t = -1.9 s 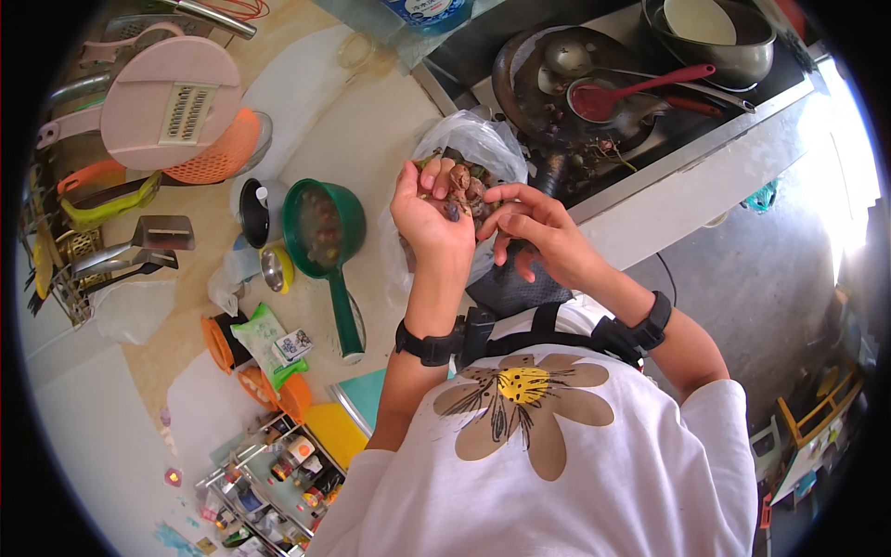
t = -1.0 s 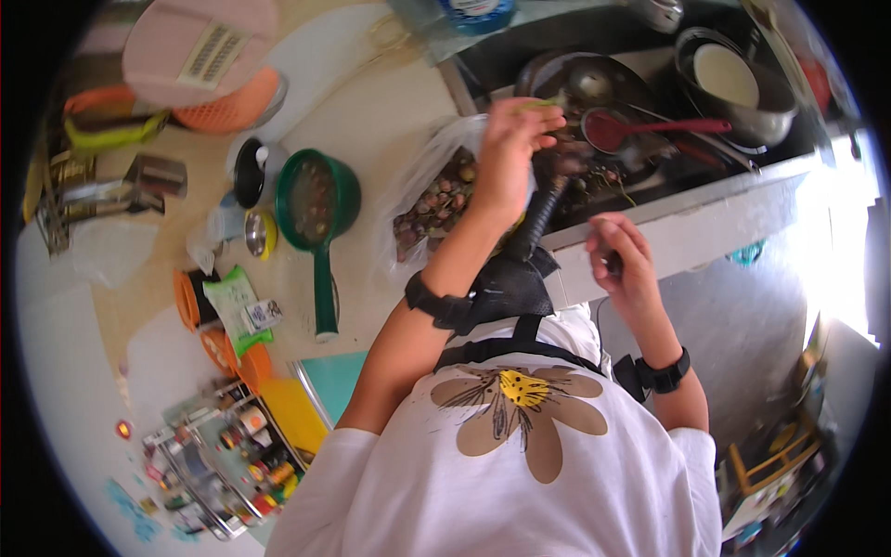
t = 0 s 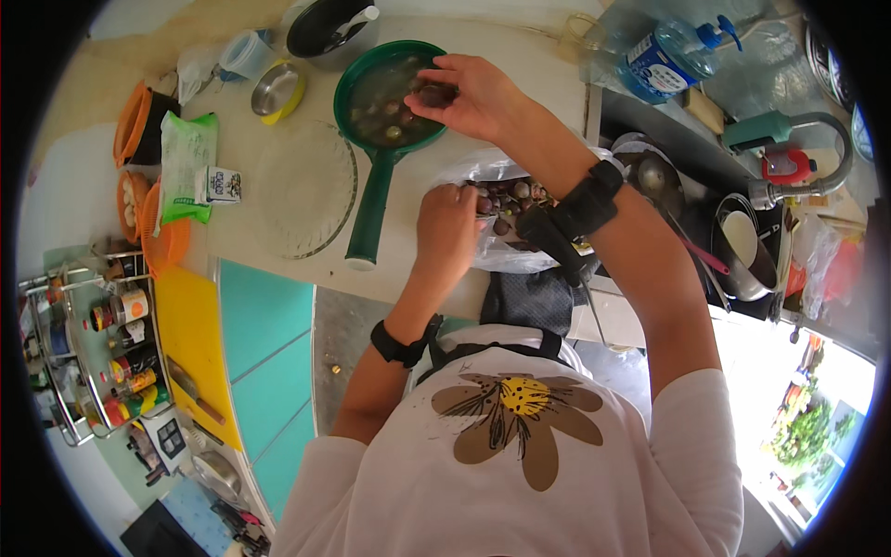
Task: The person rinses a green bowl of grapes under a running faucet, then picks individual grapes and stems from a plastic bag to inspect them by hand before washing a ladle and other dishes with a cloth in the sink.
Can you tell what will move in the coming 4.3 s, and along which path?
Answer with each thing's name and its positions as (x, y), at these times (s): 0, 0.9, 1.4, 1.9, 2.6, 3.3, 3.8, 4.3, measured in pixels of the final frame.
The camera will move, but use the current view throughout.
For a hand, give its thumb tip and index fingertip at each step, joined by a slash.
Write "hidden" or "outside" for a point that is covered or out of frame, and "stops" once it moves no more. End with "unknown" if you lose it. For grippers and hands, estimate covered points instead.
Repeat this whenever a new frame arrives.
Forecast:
sprig of green and purple grapes: hidden (509, 195) (537, 214) (544, 220) (544, 237) (564, 233) (572, 231) (579, 206)
left hand: (472, 220)/(471, 205) (493, 189)/(487, 180) (515, 202)/(522, 194) (524, 212)/(534, 211) (532, 225)/(539, 236) (555, 217)/(560, 226) (562, 216)/(565, 221) (578, 187)/(576, 190)
right hand: (438, 59)/(421, 73) (590, 226)/(566, 208) (552, 259)/(575, 206) (550, 247)/(569, 199) (572, 260)/(562, 236) (600, 214)/(563, 213) (584, 226)/(575, 220) (595, 242)/(580, 228)

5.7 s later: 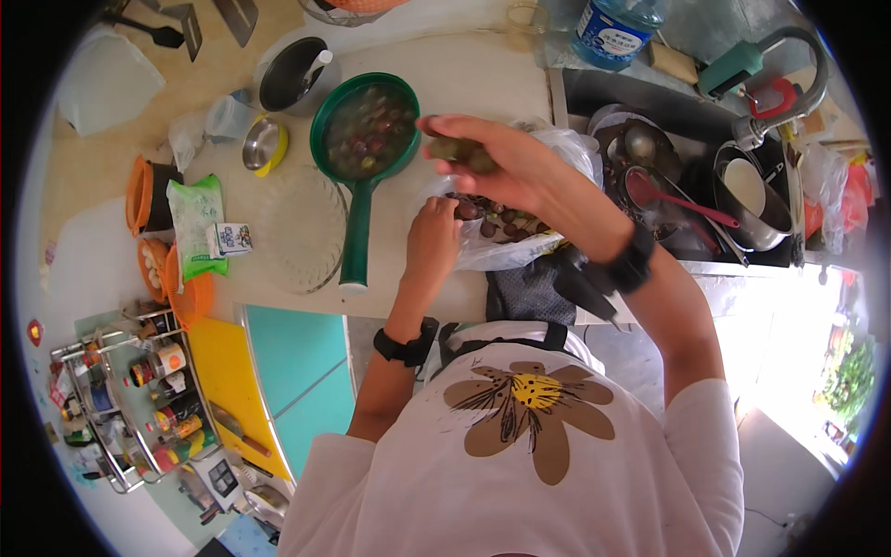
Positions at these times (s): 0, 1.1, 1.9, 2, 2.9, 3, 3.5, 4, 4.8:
sprig of purple grapes: (466, 209) (513, 200) (535, 212) (535, 210) hidden hidden hidden hidden hidden
left hand: (458, 224)/(453, 206) (497, 207)/(493, 209) (528, 193)/(526, 200) (531, 192)/(527, 199) (615, 217)/(622, 187) (615, 211)/(623, 173) (469, 264)/(468, 254) (469, 268)/(472, 254) (490, 238)/(493, 230)
right hand: (441, 123)/(425, 131) (512, 214)/(512, 182) (573, 198)/(557, 190) (554, 208)/(544, 202) (685, 239)/(667, 221) (702, 238)/(686, 221) (662, 225)/(634, 214) (486, 132)/(455, 146) (558, 226)/(548, 217)

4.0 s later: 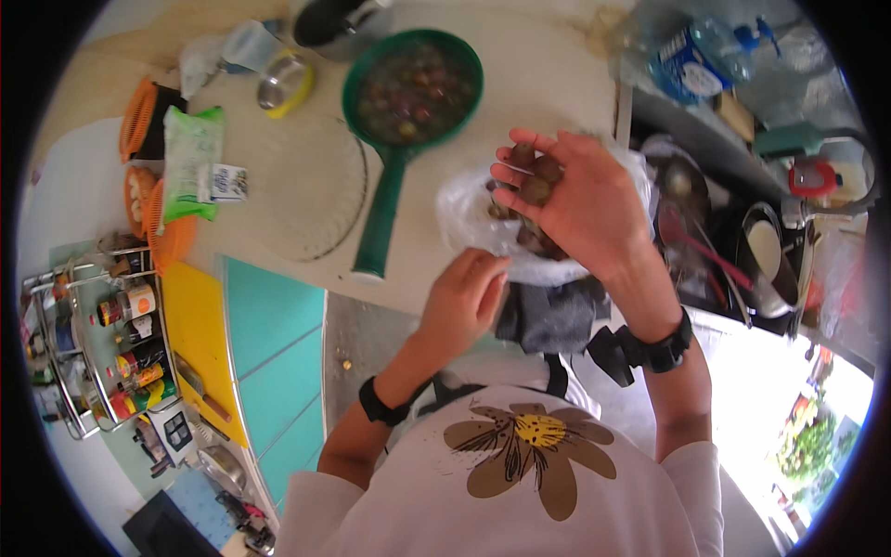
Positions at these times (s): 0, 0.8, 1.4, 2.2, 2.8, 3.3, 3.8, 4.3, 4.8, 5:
large cluster of green and purple grapes: hidden hidden (566, 258) (566, 248) (574, 247) (579, 256) (579, 226) (595, 247) (592, 253) (596, 261)
left hand: (497, 277)/(506, 262) (523, 245)/(529, 238) (554, 260)/(561, 248) (557, 241)/(551, 239) (565, 232)/(552, 235) (576, 240)/(568, 249) (557, 216)/(550, 216) (568, 233)/(555, 238) (583, 236)/(570, 246) (590, 246)/(577, 253)
right hand: (568, 134)/(527, 140) (598, 250)/(591, 238) (584, 310)/(579, 299) (592, 273)/(589, 261) (578, 258)/(593, 229) (596, 261)/(593, 240) (634, 254)/(617, 252) (621, 253)/(605, 243) (643, 240)/(607, 222) (641, 233)/(602, 221)

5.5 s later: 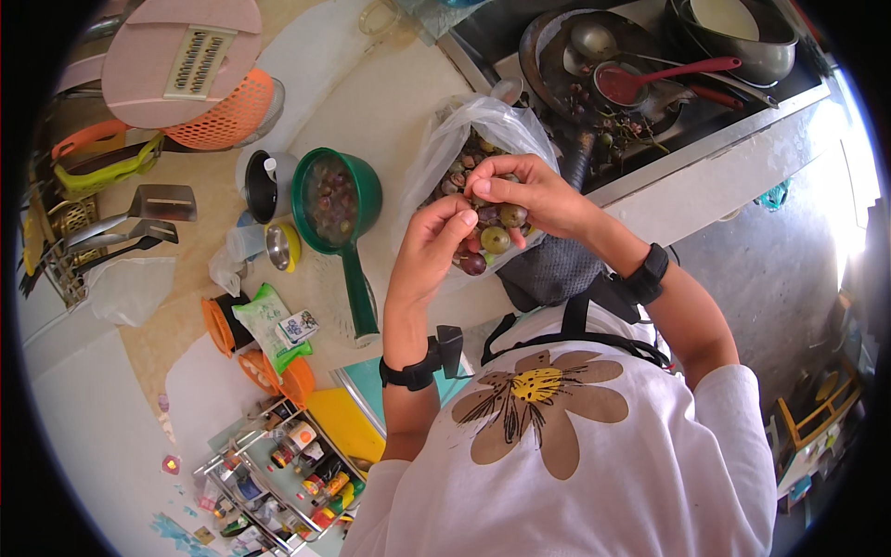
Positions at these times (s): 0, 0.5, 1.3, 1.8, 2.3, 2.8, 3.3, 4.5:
large cluster of green and purple grapes: (487, 231) (476, 217) (472, 212) (452, 214) (466, 225) (422, 244) (435, 238) (561, 160)
left hand: (470, 213)/(474, 229) (451, 200)/(450, 220) (453, 191)/(455, 213) (426, 197)/(434, 217) (450, 202)/(459, 217) (403, 209)/(403, 236) (418, 220)/(421, 234) (500, 130)/(506, 125)
right hand: (481, 189)/(474, 199) (508, 160)/(482, 168) (501, 195)/(501, 201) (507, 188)/(484, 186) (474, 213)/(484, 230) (477, 128)/(458, 172) (322, 172)/(328, 180) (606, 234)/(599, 231)

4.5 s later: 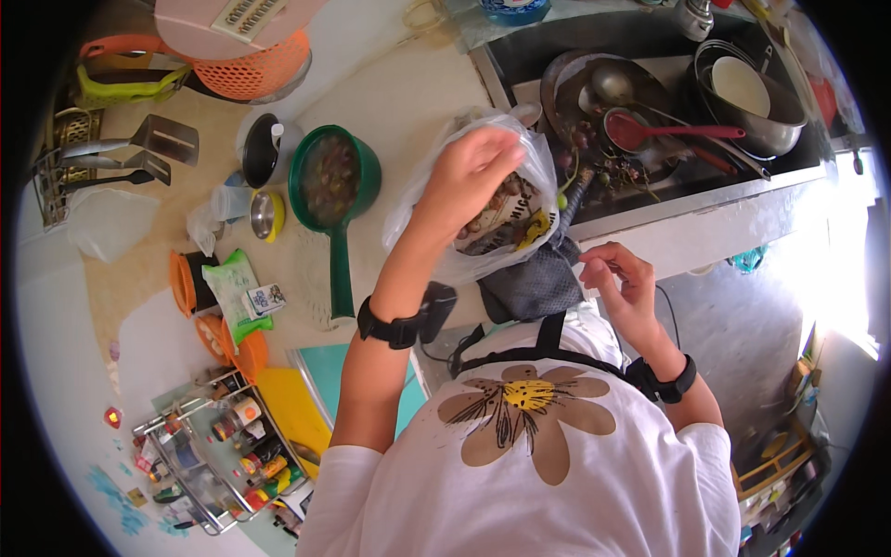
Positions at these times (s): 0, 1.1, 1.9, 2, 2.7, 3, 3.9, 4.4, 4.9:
single greenish grape: hidden (449, 223) (468, 228) (468, 228) (316, 207) hidden hidden hidden hidden
left hand: (517, 149)/(522, 146) (456, 228)/(451, 215) (478, 242)/(469, 220) (478, 241)/(469, 220) (334, 195)/(317, 203) (314, 192)/(294, 193) (459, 225)/(459, 224) (453, 228)/(455, 230) (440, 229)/(438, 225)
right hand: (592, 263)/(585, 259) (517, 228)/(505, 202) (537, 205)/(515, 206) (538, 202)/(514, 207) (470, 227)/(468, 223) (469, 236)/(468, 222) (478, 241)/(476, 216) (476, 242)/(471, 220) (482, 239)/(472, 214)

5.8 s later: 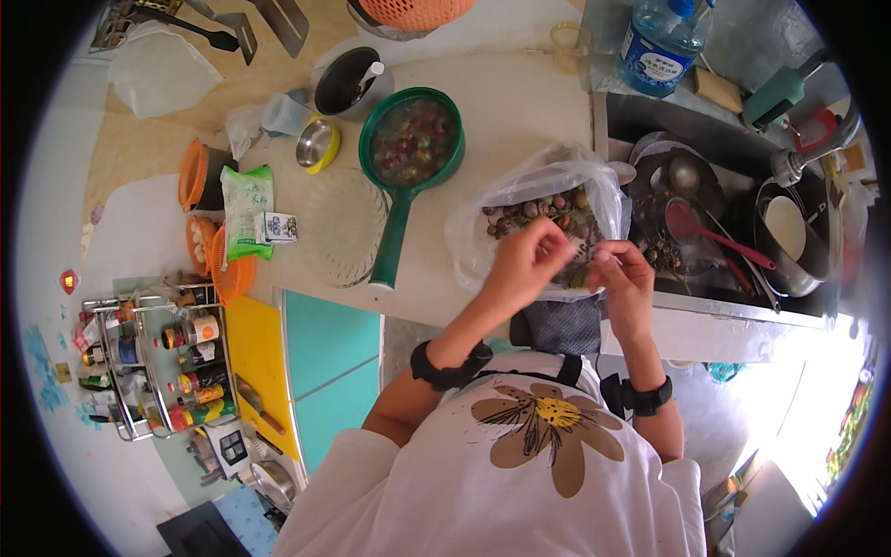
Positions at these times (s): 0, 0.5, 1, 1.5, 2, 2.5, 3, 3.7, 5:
clear plastic bag of grapes: (540, 216) (540, 216) (540, 224) (558, 183) (519, 85) (494, 82) stops
dark grape with a stem: (574, 248) (440, 139) hidden hidden hidden hidden hidden hidden hidden
left hand: (566, 241)/(557, 239) (458, 148)/(439, 137) (501, 260)/(468, 228) (535, 143)/(536, 130) (508, 80)/(498, 68) (635, 189)/(636, 165) (585, 188)/(589, 179) (732, 162)/(727, 142) (637, 254)/(645, 250)
right hand: (604, 254)/(601, 249) (677, 275)/(678, 264) (603, 223)/(608, 195) (627, 306)/(628, 280) (780, 272)/(778, 260) (788, 148)/(800, 124) (768, 163)/(768, 148) (749, 171)/(737, 160) (702, 250)/(696, 252)

